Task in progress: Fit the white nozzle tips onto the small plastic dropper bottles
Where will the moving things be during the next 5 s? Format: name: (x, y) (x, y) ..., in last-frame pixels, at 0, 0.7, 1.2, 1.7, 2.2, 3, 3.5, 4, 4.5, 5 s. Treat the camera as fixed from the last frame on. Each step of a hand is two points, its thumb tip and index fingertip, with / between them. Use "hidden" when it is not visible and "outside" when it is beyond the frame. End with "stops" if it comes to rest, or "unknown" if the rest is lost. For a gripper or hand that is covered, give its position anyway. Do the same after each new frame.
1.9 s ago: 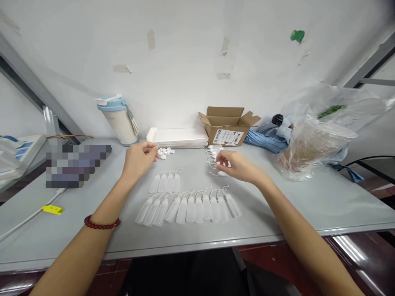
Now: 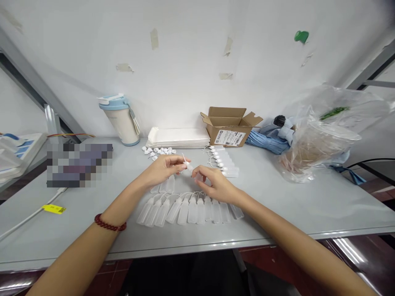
small translucent dropper bottle: (191, 170) (196, 172) (198, 170) (199, 170) (198, 166) (200, 165) (201, 166) (210, 151) (221, 151) (220, 151)
white nozzle tip: (186, 164) (189, 171) (191, 168) (192, 167) (190, 166) (191, 164) (193, 165) (203, 151) (214, 150) (213, 150)
left hand: (189, 166)/(191, 167) (193, 167)/(188, 179) (194, 166)/(192, 176) (195, 169)/(194, 173) (193, 163)/(189, 177) (193, 161)/(192, 174) (193, 167)/(191, 174) (164, 154)/(165, 161) (154, 159)/(157, 156) (154, 162)/(159, 160)
right hand: (198, 182)/(194, 180) (199, 169)/(201, 171) (200, 166)/(203, 169) (201, 165)/(203, 168) (201, 169)/(197, 164) (202, 168)/(198, 164) (203, 167)/(200, 169) (215, 154)/(210, 149) (225, 154)/(218, 149) (226, 155)/(224, 155)

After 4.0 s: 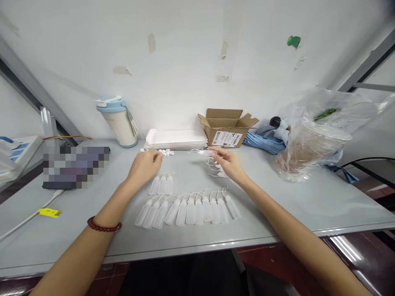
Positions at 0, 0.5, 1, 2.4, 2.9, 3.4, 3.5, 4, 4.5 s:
small translucent dropper bottle: (207, 152) (219, 151) stops
small translucent dropper bottle: (232, 207) (232, 207) (232, 207) (208, 175) (197, 175) stops
white nozzle tip: (201, 152) (211, 151) stops
white nozzle tip: hidden hidden hidden (184, 169) (191, 169) (188, 173) stops
left hand: (162, 156)/(163, 163) (152, 161)/(155, 158) (152, 164)/(157, 162) (188, 171)/(186, 167) (193, 172)/(191, 167) (191, 174)/(190, 173) stops
right hand: (212, 155)/(207, 150) (223, 155)/(215, 150) (223, 156)/(221, 156) (207, 178)/(215, 183) (197, 180)/(198, 178) stops

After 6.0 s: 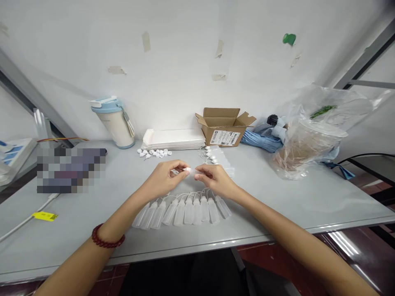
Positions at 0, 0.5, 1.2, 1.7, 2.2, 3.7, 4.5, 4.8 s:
white nozzle tip: (188, 170) (188, 172) (187, 173) (186, 172) (168, 162) (184, 170) (187, 168) (187, 168)
left hand: (191, 170)/(191, 172) (191, 173)/(193, 173) (191, 174)/(190, 177) (191, 170)/(187, 179) (181, 161)/(178, 156) (188, 170)/(187, 168) (191, 169)/(191, 167) (190, 168)/(190, 168)
right hand: (195, 176)/(194, 179) (195, 175)/(194, 179) (195, 176)/(194, 179) (194, 175)/(193, 178) (198, 169)/(196, 173) (198, 164)/(200, 169) (200, 160)/(199, 167) (201, 159)/(201, 166)

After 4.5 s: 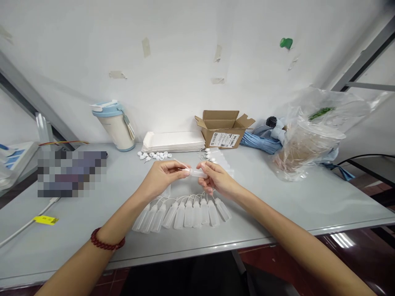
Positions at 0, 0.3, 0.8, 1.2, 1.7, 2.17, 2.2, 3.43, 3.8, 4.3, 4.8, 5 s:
small translucent dropper bottle: (197, 173) (197, 172) (198, 171) (202, 169) (202, 170) (198, 166) (198, 166) (196, 169) (196, 168) (213, 151) (216, 147) (218, 147)
white nozzle tip: (187, 171) (187, 171) (187, 170) (190, 169) (192, 169) (189, 168) (190, 168) (190, 171) (187, 168) (206, 150) (207, 147) (210, 147)
left hand: (190, 172)/(190, 170) (190, 171)/(190, 170) (191, 168)/(190, 178) (194, 172)/(194, 174) (194, 172)/(194, 175) (191, 168)/(190, 179) (191, 169)/(190, 178) (190, 174)/(191, 178) (185, 171)/(188, 170) (149, 157)/(150, 156) stops
right hand: (199, 163)/(199, 169) (201, 162)/(201, 169) (202, 161)/(202, 168) (205, 158)/(203, 167) (206, 158)/(206, 167) (202, 166)/(200, 165) (202, 166)/(200, 166) (201, 165)/(202, 171) (204, 161)/(208, 171) (218, 148)/(218, 156) (225, 144)/(225, 151) (226, 145)/(225, 149)

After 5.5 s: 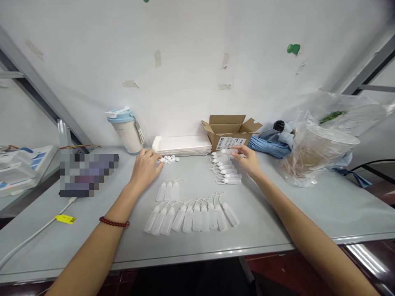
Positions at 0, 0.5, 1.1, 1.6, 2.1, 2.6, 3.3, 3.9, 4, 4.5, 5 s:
small translucent dropper bottle: (230, 215) (230, 215) (230, 215) (233, 215) (212, 178) (203, 180) (200, 179) (203, 176) stops
white nozzle tip: hidden (161, 159) (168, 158) (170, 160) (189, 172) (195, 176) (192, 178) (196, 176) stops
left hand: (161, 161)/(162, 159) (161, 160)/(162, 158) (167, 159)/(167, 158) (170, 161)/(170, 161) (191, 174)/(190, 174) (197, 179)/(199, 179) (195, 176)/(191, 188) (198, 177)/(199, 177) (198, 174)/(198, 180) (200, 179)/(200, 182) (198, 174)/(196, 187)
right hand: (232, 153)/(232, 150) (232, 151)/(228, 147) (228, 185)/(231, 190) (229, 214)/(245, 215) (212, 181)/(217, 188) (203, 184)/(200, 187) (205, 178)/(201, 176) (207, 172)/(203, 179) stops

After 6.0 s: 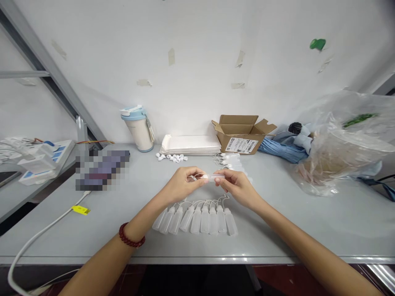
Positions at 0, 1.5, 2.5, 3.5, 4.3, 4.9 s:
small translucent dropper bottle: (213, 178) (214, 178) (234, 157) stops
small translucent dropper bottle: (231, 222) (231, 222) (231, 222) (231, 222) (236, 215) (213, 185)
white nozzle tip: (206, 178) (207, 179) (225, 156) stops
white nozzle tip: hidden hidden hidden (174, 159) (189, 167) (201, 176)
left hand: (209, 179)/(208, 181) (210, 181)/(209, 185) (160, 161)/(165, 158) (175, 160)/(174, 159) (192, 168)/(189, 170) (204, 177)/(202, 178)
right hand: (215, 178)/(212, 180) (217, 174)/(218, 186) (242, 157)/(238, 154) (240, 165)/(237, 163) (232, 211)/(248, 216) (209, 187)/(211, 188)

